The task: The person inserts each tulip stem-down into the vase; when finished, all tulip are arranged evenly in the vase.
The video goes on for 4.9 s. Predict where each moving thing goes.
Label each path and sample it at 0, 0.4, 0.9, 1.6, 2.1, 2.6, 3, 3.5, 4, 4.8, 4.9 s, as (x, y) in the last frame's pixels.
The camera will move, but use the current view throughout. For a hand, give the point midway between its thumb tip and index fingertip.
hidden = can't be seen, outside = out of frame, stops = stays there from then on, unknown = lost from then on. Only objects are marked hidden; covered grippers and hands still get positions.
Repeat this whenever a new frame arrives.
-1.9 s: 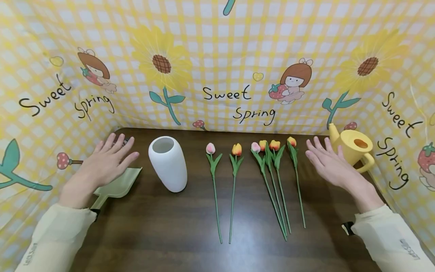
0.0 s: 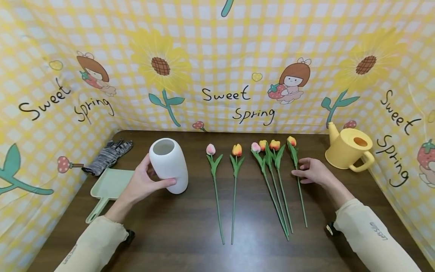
yellow-orange tulip: (298, 171) (297, 170) (297, 170) (301, 172) (301, 173) (305, 168) (302, 167) (290, 158) (278, 156) (273, 140) (272, 137)
right hand: (287, 166) (285, 166) (286, 168) (290, 170) (291, 174) (294, 168) (292, 167) (283, 163) (263, 162) (251, 143) (252, 139)

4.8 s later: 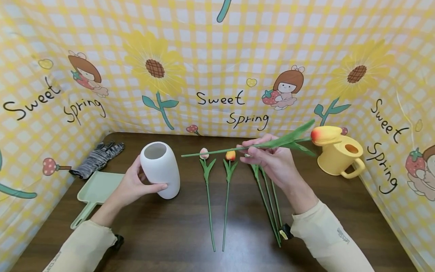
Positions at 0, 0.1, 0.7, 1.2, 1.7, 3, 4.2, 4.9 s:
yellow-orange tulip: (266, 145) (265, 142) (250, 126) (240, 129) (212, 125) (142, 131) (140, 144) (141, 144)
right hand: (245, 147) (245, 144) (229, 130) (215, 134) (188, 134) (143, 140) (145, 144) (184, 142)

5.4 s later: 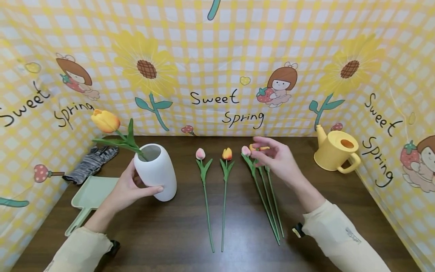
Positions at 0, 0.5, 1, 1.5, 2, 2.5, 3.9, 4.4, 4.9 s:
right hand: (244, 146) (267, 164) (267, 172) (263, 176) (260, 178) (261, 179) (264, 176) (266, 171) (267, 170)

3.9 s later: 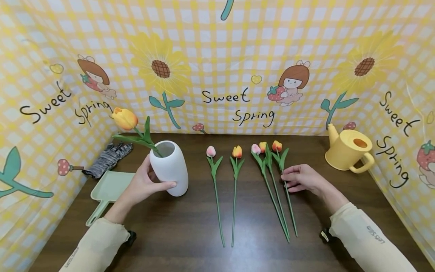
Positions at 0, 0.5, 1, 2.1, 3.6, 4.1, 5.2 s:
yellow-orange tulip: (283, 176) (284, 169) (286, 167) (284, 154) (271, 126) (259, 122) (226, 122)
right hand: (274, 174) (275, 169) (277, 168) (271, 159) (249, 128) (236, 126) (208, 129)

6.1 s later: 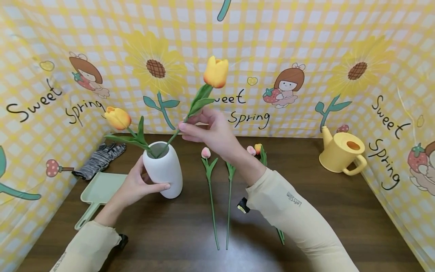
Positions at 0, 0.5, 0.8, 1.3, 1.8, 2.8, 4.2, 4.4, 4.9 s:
yellow-orange tulip: (189, 117) (171, 122) (165, 124) (160, 125) (156, 126) (149, 131) (145, 142) stops
right hand: (177, 126) (164, 132) (159, 133) (155, 134) (152, 133) (148, 138) (194, 124) (224, 125) (262, 142)

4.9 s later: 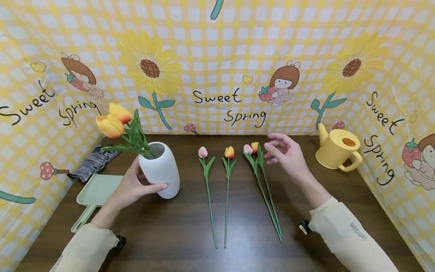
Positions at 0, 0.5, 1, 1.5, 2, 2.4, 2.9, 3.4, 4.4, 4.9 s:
yellow-orange tulip: (264, 177) (264, 177) (264, 177) (265, 177) (264, 177) (264, 177) (263, 176) (266, 175) (267, 169) (268, 169)
right hand: (258, 141) (263, 159) (259, 164) (256, 170) (254, 173) (254, 174) (254, 174) (256, 171) (258, 168) (259, 167)

